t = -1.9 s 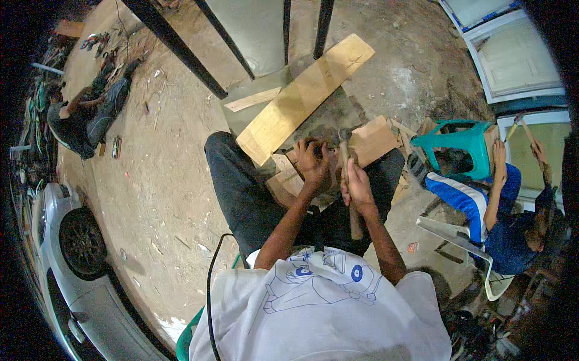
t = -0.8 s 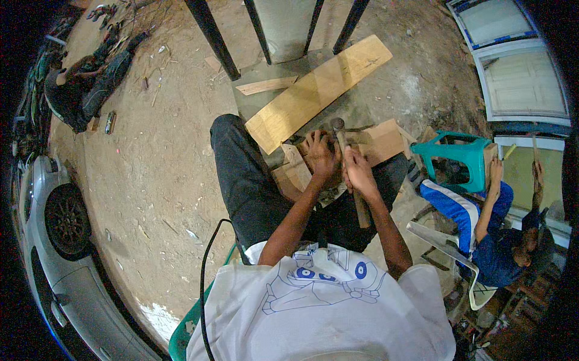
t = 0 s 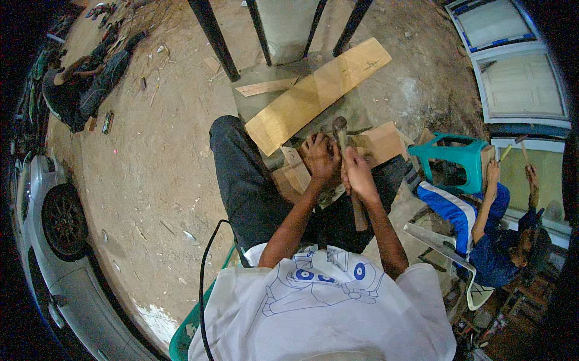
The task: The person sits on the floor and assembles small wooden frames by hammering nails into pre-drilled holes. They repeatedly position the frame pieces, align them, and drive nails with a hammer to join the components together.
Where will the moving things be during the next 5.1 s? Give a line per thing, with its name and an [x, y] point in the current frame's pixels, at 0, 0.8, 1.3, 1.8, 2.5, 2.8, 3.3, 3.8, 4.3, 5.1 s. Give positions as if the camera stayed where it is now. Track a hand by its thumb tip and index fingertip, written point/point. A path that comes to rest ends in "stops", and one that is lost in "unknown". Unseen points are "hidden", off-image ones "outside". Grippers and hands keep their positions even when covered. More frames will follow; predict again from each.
wooden-handled hammer: [348, 164] [367, 202] [375, 209] [370, 210] [366, 206] [365, 211] [365, 208] [336, 220] [333, 175] [381, 218]
small frame of joined wooden slats: [302, 157] [311, 158] [334, 147] [317, 155] [327, 156] [319, 154] [337, 148] [255, 172] [279, 176] [330, 160]
reddish-brown wooden board: [344, 159] [344, 159] [344, 159] [344, 159] [344, 159] [344, 159] [344, 159] [334, 154] [329, 115] [327, 108]
left hand: [333, 146]/[329, 141] [323, 148]/[312, 134] [336, 142]/[331, 127] [326, 146]/[315, 139] [341, 140]/[337, 133] [334, 135]/[329, 127] [345, 122]/[339, 117] [253, 149]/[260, 148] [283, 167]/[284, 168] [340, 161]/[347, 147]
right hand: [345, 151]/[344, 165] [375, 188]/[362, 203] [384, 195]/[370, 208] [380, 196]/[364, 209] [374, 194]/[358, 206] [374, 199]/[358, 210] [358, 198]/[357, 209] [323, 210]/[327, 210] [321, 166]/[328, 160] [375, 209]/[375, 215]

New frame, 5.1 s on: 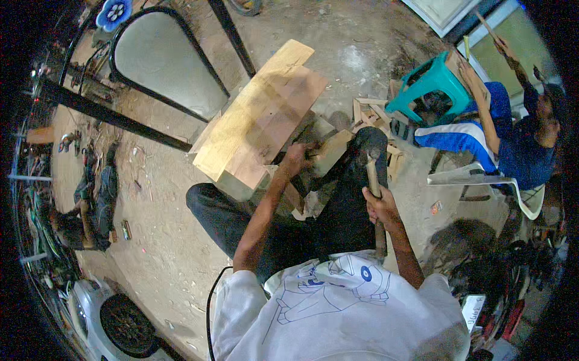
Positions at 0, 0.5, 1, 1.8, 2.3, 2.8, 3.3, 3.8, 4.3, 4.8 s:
wooden-handled hammer: [375, 194] [369, 216] [363, 221] [348, 206] [342, 208] [343, 207] [340, 209] [344, 212] [340, 215] [281, 138]
small frame of joined wooden slats: [308, 167] [321, 167] [321, 177] [320, 184] [320, 185] [319, 182] [321, 182] [330, 179] [315, 184] [299, 172]
left hand: [317, 162]/[317, 146] [320, 171]/[325, 155] [316, 183]/[322, 166] [320, 183]/[319, 175] [321, 188]/[319, 180] [321, 187]/[320, 179] [322, 187]/[321, 179] [322, 188]/[323, 178] [320, 185]/[316, 172] [307, 179]/[305, 169]
right hand: [363, 189]/[368, 194] [357, 212]/[363, 218] [352, 216]/[355, 219] [349, 193]/[342, 209] [340, 197]/[337, 213] [341, 197]/[337, 212] [338, 205]/[337, 217] [345, 201]/[342, 218] [337, 199]/[340, 197] [278, 142]/[288, 132]

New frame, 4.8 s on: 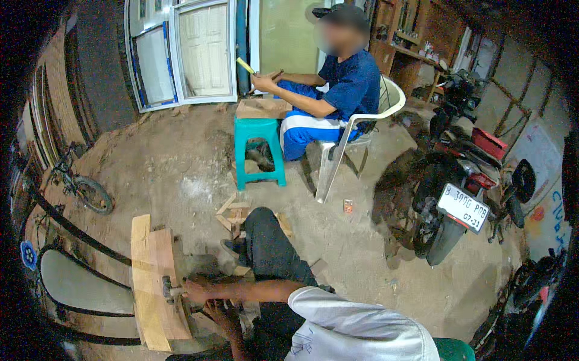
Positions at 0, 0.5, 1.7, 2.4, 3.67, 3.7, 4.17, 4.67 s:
small frame of joined wooden slats: [217, 302] [220, 301] [227, 302] [226, 305] [191, 294] [192, 293] [196, 302] [193, 303]
left hand: [227, 302]/[218, 296] [225, 300]/[220, 296] [230, 307]/[218, 301] [234, 307]/[221, 300] [194, 300]/[191, 295] [195, 299]/[191, 294] [188, 305]/[193, 298] [188, 306]/[192, 296]
right hand: [184, 295]/[184, 284] [208, 306]/[190, 288] [254, 253]/[259, 220] [260, 243]/[257, 235] [202, 278]/[201, 275] [201, 282]/[199, 279] [199, 302]/[199, 296] [203, 281]/[205, 273]

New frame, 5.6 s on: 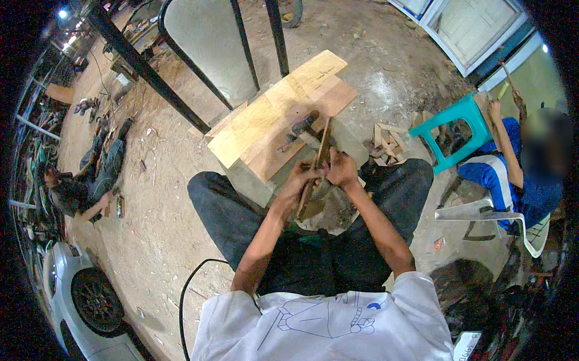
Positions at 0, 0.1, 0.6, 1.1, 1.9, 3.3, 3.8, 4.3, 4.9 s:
small frame of joined wooden slats: [315, 167] [309, 166] [311, 172] [310, 175] [323, 169] [327, 165] [327, 160] stops
left hand: [320, 170]/[318, 164] [311, 175]/[307, 164] [312, 176]/[302, 161] [302, 165]/[305, 157] [287, 174]/[293, 168] [314, 185]/[307, 163] [322, 189]/[314, 164] [309, 176]/[306, 157] [312, 174]/[310, 157]
right hand: [323, 163]/[332, 154] [321, 165]/[330, 147] [337, 150]/[327, 131] [335, 173]/[345, 153] [344, 169]/[345, 169] [331, 174]/[332, 171] [331, 176]/[332, 173] [356, 160]/[360, 156] [338, 171]/[341, 170]

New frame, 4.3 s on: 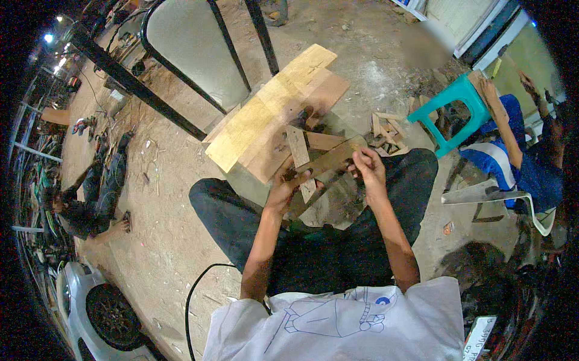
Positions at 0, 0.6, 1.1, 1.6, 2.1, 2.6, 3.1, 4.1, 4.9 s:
small frame of joined wooden slats: [320, 155] [321, 156] [322, 158] [310, 155] [315, 153] [319, 153] [329, 153] [264, 142] [323, 155]
left hand: [308, 172]/[303, 154] [311, 171]/[307, 154] [299, 164]/[302, 156] [277, 154]/[282, 146] [286, 156]/[291, 156] [289, 159]/[294, 159] [312, 163]/[316, 152] [256, 152]/[251, 143] [307, 164]/[306, 150]
right hand: [354, 152]/[358, 148] [337, 165]/[340, 164] [333, 169]/[334, 165] [336, 174]/[338, 164] [340, 169]/[342, 162] [344, 165]/[342, 158] [345, 163]/[342, 161] [341, 166]/[341, 164] [334, 164]/[331, 165]

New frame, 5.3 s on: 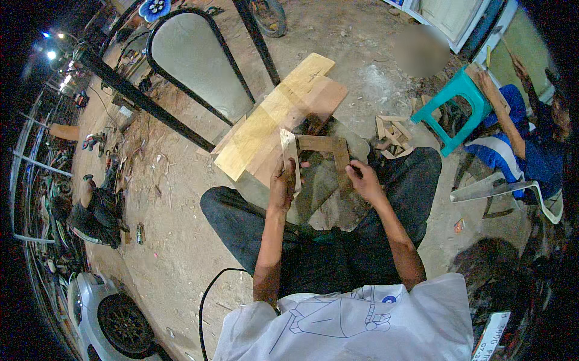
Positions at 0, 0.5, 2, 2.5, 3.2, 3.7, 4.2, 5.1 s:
wooden-handled hammer: [314, 131] [314, 131] [314, 131] [314, 131] [319, 146] [319, 148] [316, 172] [309, 179]
small frame of joined wooden slats: [317, 155] [314, 158] [312, 157] [308, 165] [252, 165] [263, 162] [267, 160] [278, 155]
left hand: [289, 158]/[295, 151] [290, 162]/[299, 161] [301, 165]/[305, 164] [312, 189]/[301, 172] [251, 184]/[248, 171] [283, 170]/[275, 155] [273, 148]/[266, 139] [281, 145]/[277, 135]
right hand: [345, 168]/[347, 163] [340, 174]/[347, 149] [328, 179]/[350, 153] [320, 188]/[352, 147] [322, 168]/[332, 149] [317, 157]/[325, 150] [324, 184]/[326, 192] [321, 196]/[320, 198]

